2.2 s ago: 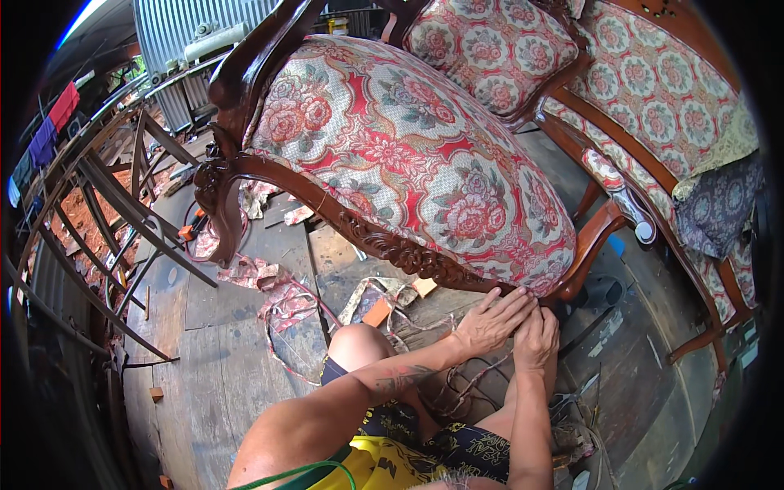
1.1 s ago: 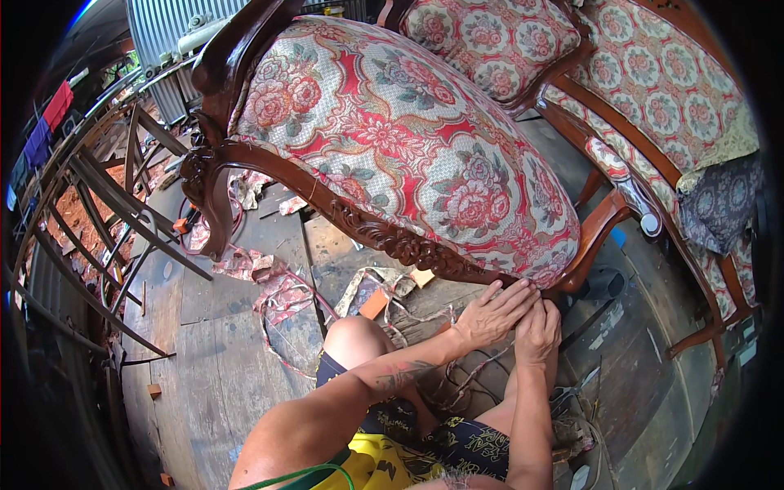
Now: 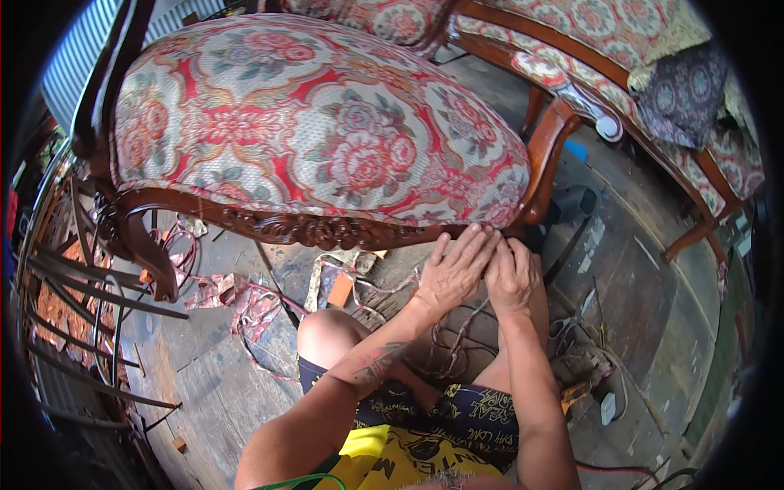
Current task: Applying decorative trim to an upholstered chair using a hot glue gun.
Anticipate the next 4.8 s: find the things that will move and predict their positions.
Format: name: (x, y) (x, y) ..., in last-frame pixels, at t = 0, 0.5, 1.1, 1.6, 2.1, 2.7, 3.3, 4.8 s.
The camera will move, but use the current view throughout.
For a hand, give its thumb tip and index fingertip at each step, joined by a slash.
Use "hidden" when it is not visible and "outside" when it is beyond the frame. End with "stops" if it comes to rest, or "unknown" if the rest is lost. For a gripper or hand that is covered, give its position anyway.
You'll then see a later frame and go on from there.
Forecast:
floral fabric trim cord: (463, 331) (469, 327) (482, 326) (493, 326) stops
left hand: (478, 261)/(493, 234) (475, 257)/(491, 232) (466, 254)/(484, 232) (470, 226)/(467, 222) (476, 226)/(469, 220) (463, 221)/(462, 216) (449, 240)/(463, 227) (458, 245)/(475, 226)
right hand: (501, 246)/(500, 237) (497, 247)/(497, 236) (492, 246)/(494, 233) (488, 249)/(490, 231) stops

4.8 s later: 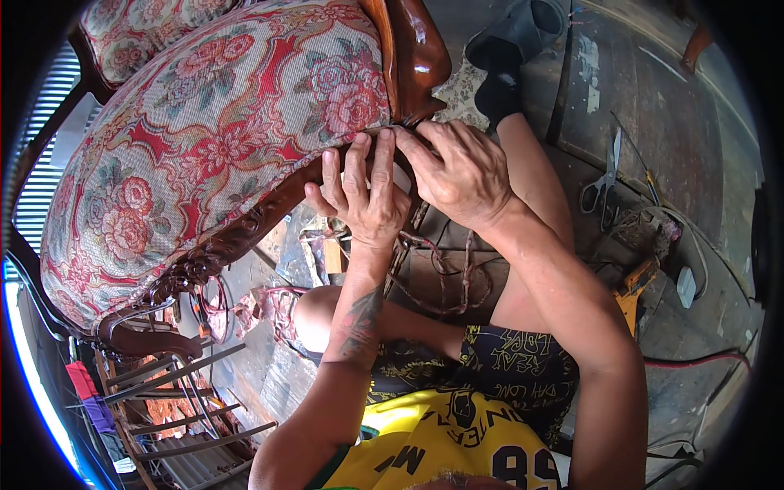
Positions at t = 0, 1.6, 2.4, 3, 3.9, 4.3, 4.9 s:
floral fabric trim cord: (469, 247) (475, 217) (458, 224) (463, 222) (459, 217) (428, 225) (439, 249)
left hand: (377, 166)/(382, 132) (380, 160)/(394, 126) (377, 165)/(390, 130) (395, 157)/(401, 126) (403, 154)/(407, 124) (373, 172)/(374, 139) (405, 166)/(402, 129)
right hand: (415, 158)/(403, 130) (563, 335)/(572, 334) (473, 60)/(466, 39) (476, 70)/(479, 44) (487, 61)/(477, 41) (589, 285)/(580, 274) (425, 143)/(417, 128)

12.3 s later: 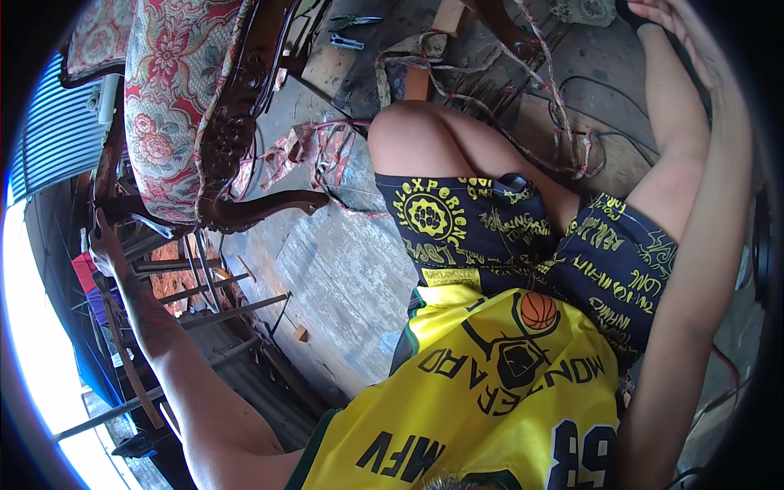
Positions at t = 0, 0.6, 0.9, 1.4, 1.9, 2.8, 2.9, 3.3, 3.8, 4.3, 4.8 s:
floral fabric trim cord: (554, 92) (554, 92) (554, 92) (554, 92) outside outside outside outside outside outside outside
floral upholstered wooden armchair: (178, 80) (225, 45) stops
left hand: (100, 207)/(92, 227) (130, 211)/(117, 211) (493, 120)/(492, 94) (461, 32)/(471, 24) (424, 17)/(434, 10) outside outside outside outside outside outside
right hand: outside (635, 5)/outside (629, 55)/(616, 45) (524, 6)/outside (494, 5)/outside outside outside outside outside outside outside

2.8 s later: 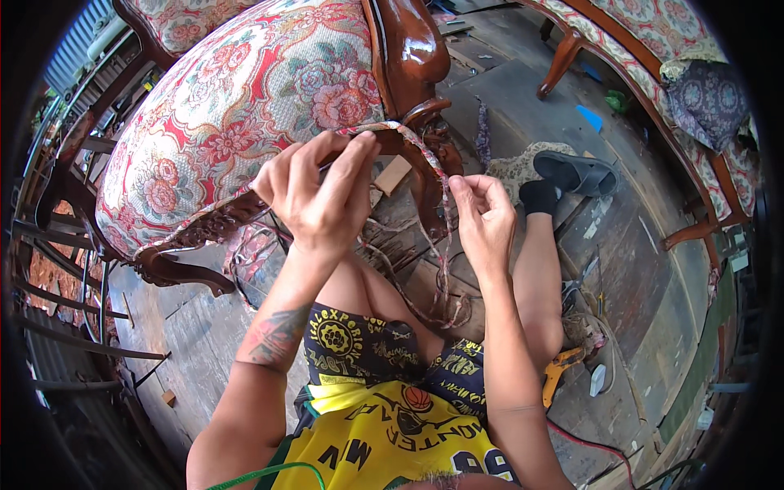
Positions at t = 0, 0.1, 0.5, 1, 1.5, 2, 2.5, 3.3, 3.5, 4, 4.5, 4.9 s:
yellow hot glue gun: (557, 369) (557, 369) (557, 369) (557, 369) (557, 369) (557, 369) (557, 369) (559, 378) (579, 367) (530, 274) (434, 216) (421, 203)
floral fabric trim cord: (445, 196) (445, 196) (411, 142) (394, 142) (397, 130) (396, 124) (423, 162) (479, 234) (436, 216) (418, 199) (363, 127) (363, 127)
left hand: (362, 152)/(365, 131) (364, 151)/(369, 129) (369, 165)/(375, 132) (363, 166)/(370, 134) (361, 168)/(373, 135) (373, 164)/(379, 132) (371, 163)/(377, 134) (375, 147)/(379, 126) (350, 141)/(345, 120) (350, 155)/(341, 141) (369, 105)/(338, 87) (348, 161)/(344, 146)
right hand: (453, 181)/(461, 183) (448, 182)/(457, 185) (408, 150)/(424, 150) (384, 167)/(391, 157) (408, 150)/(406, 138) (407, 141)/(403, 134) (424, 202)/(428, 190) (547, 384)/(558, 377) (563, 377)/(571, 373) (503, 312)/(508, 283) (403, 268)/(432, 226) (396, 246)/(422, 209)

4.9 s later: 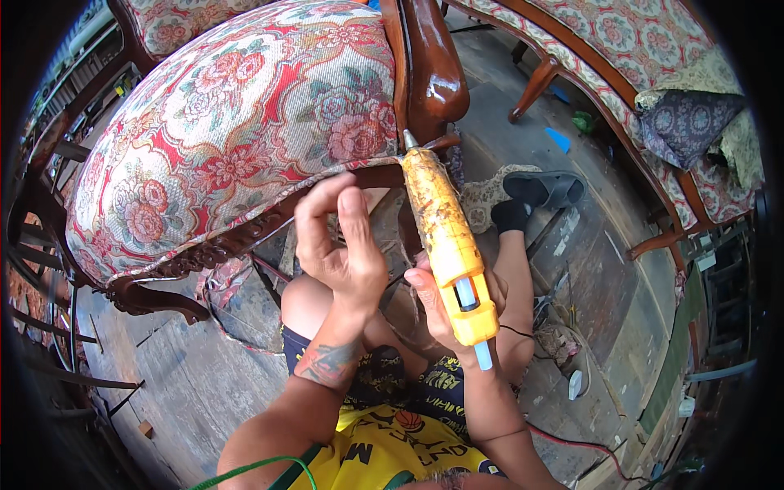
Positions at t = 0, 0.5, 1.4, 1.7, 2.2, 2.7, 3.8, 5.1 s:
yellow hot glue gun: (448, 243) (423, 242) (379, 220) (381, 217) (385, 216) (387, 216) (390, 223) (399, 231)
left hand: (358, 193)/(353, 176) (448, 251)/(465, 218) (411, 218)/(448, 211) (410, 217)/(445, 213) (406, 217)/(443, 208) (409, 220)/(441, 207) (412, 227)/(442, 215) (423, 237)/(448, 222)
right hand: (401, 278)/(428, 242) (430, 267)/(444, 260) (404, 259)/(421, 237) (404, 259)/(419, 235) (408, 252)/(420, 234) (407, 254)/(420, 234) (407, 262)/(421, 239) (411, 268)/(424, 246)

